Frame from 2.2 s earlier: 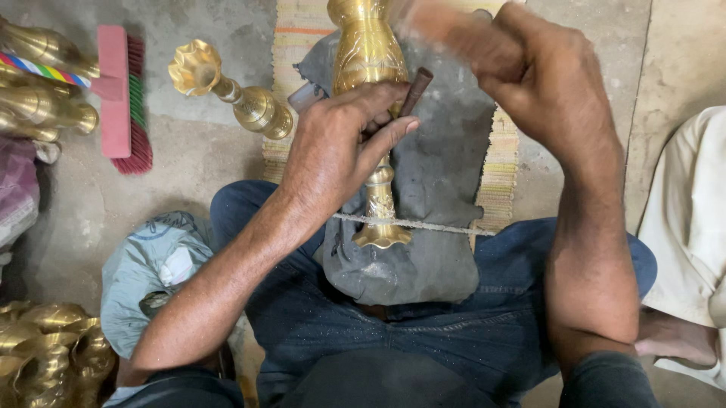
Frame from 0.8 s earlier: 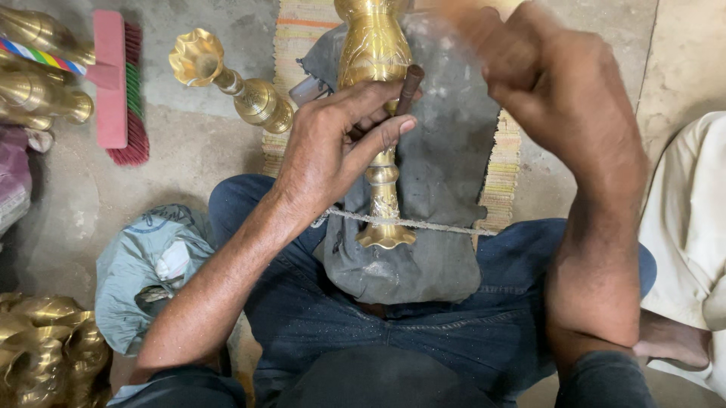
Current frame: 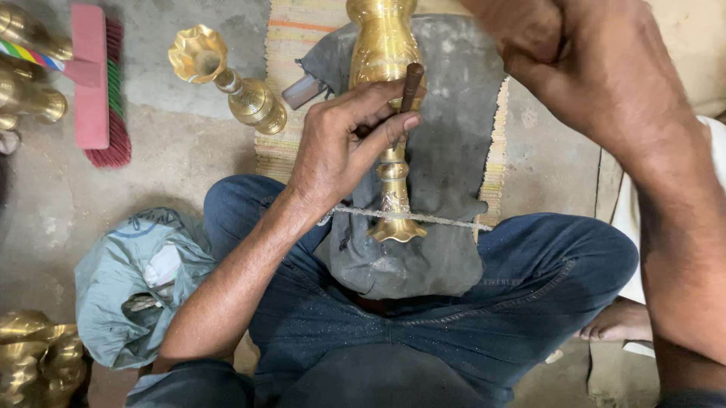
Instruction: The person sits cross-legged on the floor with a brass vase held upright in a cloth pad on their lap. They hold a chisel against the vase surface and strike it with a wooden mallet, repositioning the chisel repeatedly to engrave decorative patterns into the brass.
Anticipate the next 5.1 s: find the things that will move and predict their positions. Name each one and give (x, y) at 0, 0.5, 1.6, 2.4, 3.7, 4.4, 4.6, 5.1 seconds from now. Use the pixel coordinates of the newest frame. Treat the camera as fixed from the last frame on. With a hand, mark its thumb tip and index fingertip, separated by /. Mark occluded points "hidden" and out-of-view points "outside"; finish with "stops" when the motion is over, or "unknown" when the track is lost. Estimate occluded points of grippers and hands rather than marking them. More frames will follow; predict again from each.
wooden mallet: (516, 20) (487, 39) (476, 40) (466, 20) (458, 54) (488, 50) (483, 45) (453, 47)
dark metal chisel: (408, 94) (413, 96) (409, 99) (396, 102) (401, 105) (393, 101) stops
left hand: (410, 126)/(408, 91) (418, 124)/(414, 88) (418, 123)/(416, 90) (407, 127)/(409, 94) (400, 138)/(393, 99) (394, 134)/(385, 97) stops
right hand: (513, 61)/(535, 25) (540, 71)/(542, 27) (526, 51)/(538, 10) (525, 52)/(521, 10) (422, 81)/(449, 4) (463, 88)/(485, 49) (463, 81)/(490, 45) (475, 96)/(485, 54)

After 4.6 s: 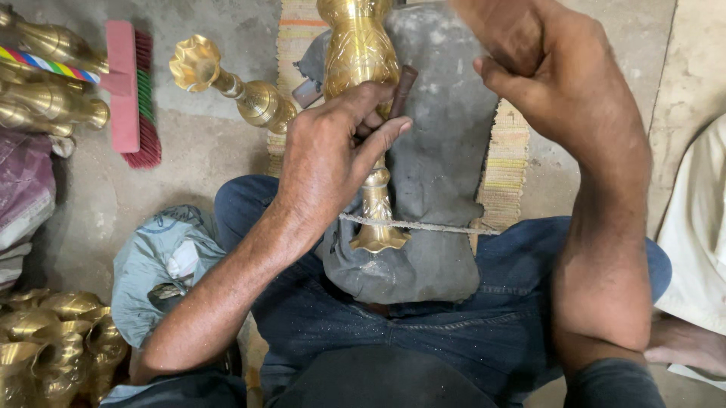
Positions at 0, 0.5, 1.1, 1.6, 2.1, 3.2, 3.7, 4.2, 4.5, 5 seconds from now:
wooden mallet: (501, 28) (468, 33) (498, 31) (471, 28) (454, 28) (468, 43) (474, 34) outside (471, 41) (458, 39)
left hand: (401, 130)/(390, 94) (403, 132)/(394, 95) (402, 134)/(393, 97) (404, 130)/(394, 90) (412, 126)/(405, 83) (421, 123)/(410, 87) (416, 122)/(412, 85) (415, 125)/(413, 90) (418, 125)/(412, 90) (412, 123)/(406, 90)
right hand: (479, 69)/(510, 28) (494, 85)/(503, 38) (487, 70)/(506, 26) (501, 77)/(505, 23) (515, 50)/(518, 16) (539, 52)/(546, 19) (529, 52)/(540, 8) (527, 48)/(553, 18) (534, 48)/(543, 8) (526, 46)/(532, 7)

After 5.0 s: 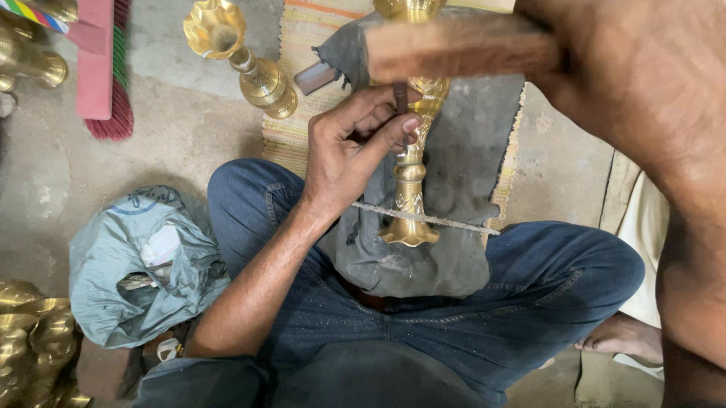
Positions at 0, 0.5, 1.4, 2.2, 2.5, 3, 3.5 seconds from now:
wooden mallet: (467, 49) (458, 115) (426, 247) (476, 146) (465, 128) (476, 129) (484, 130)
dark metal chisel: (402, 105) (346, 111) (378, 174) (405, 168) (418, 163) stops
engraved brass vase: (417, 91) (417, 91) (417, 91) (417, 91) (395, 135) stops
thin grey rope: (422, 218) (422, 218) hidden (431, 194) (436, 201) stops
left hand: (413, 124)/(410, 90) (359, 132)/(355, 103) (373, 183)/(378, 177) (409, 197)/(401, 157) (417, 194)/(411, 160) (416, 186)/(408, 157) (414, 187)/(400, 163)
right hand: (527, 65)/(539, 30) (472, 146)/(492, 121) (434, 264)/(441, 225) (453, 188)/(473, 163) (479, 174)/(495, 131) (489, 152)/(509, 123) (494, 160)/(523, 140)

